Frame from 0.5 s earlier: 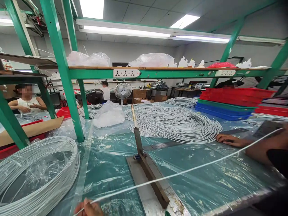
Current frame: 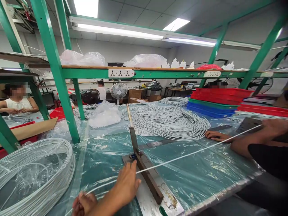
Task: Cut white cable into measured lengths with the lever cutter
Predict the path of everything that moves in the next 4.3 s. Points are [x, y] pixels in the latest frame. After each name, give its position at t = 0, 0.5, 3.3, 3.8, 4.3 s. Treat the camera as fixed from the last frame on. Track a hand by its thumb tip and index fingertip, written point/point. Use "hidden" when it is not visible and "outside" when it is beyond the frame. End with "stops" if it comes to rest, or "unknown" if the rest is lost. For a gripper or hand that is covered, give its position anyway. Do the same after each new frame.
white cable: [112, 181] hidden hidden hidden [107, 159]
right hand: [79, 186]/[75, 210] [131, 138]/[127, 139] [134, 104]/[127, 111] [123, 110]/[127, 111] [157, 160]/[150, 160]

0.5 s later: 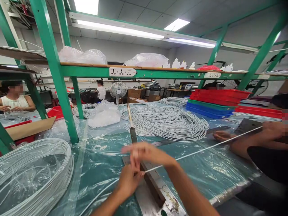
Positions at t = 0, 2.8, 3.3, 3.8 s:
right hand: [133, 140]/[128, 141] [135, 104]/[127, 111] [124, 110]/[128, 111] [160, 163]/[151, 162]

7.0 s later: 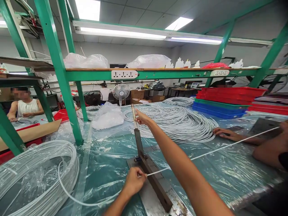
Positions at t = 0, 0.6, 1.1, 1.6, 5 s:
lever cutter arm with blade: hidden [170, 169] [175, 183] hidden [136, 131]
white cable: [135, 179] [131, 180] [132, 180] [123, 186] [130, 191]
left hand: [144, 175]/[145, 178] [146, 172]/[144, 175] [146, 172]/[143, 176] [137, 179]/[134, 186] [150, 191]/[149, 193]

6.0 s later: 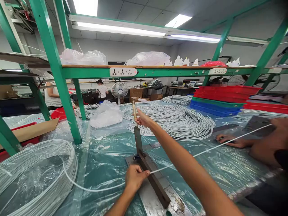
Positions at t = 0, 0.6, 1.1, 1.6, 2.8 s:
lever cutter arm with blade: [137, 128] [170, 170] [174, 181] hidden [134, 129]
white cable: [133, 179] [130, 177] [131, 178] [120, 184] [107, 159]
left hand: [149, 171]/[143, 177] [145, 170]/[143, 174] [145, 171]/[142, 176] [134, 177]/[130, 183] [109, 155]/[114, 157]
right hand: [138, 108]/[132, 116] [189, 184]/[175, 168] [191, 211]/[180, 194] unknown

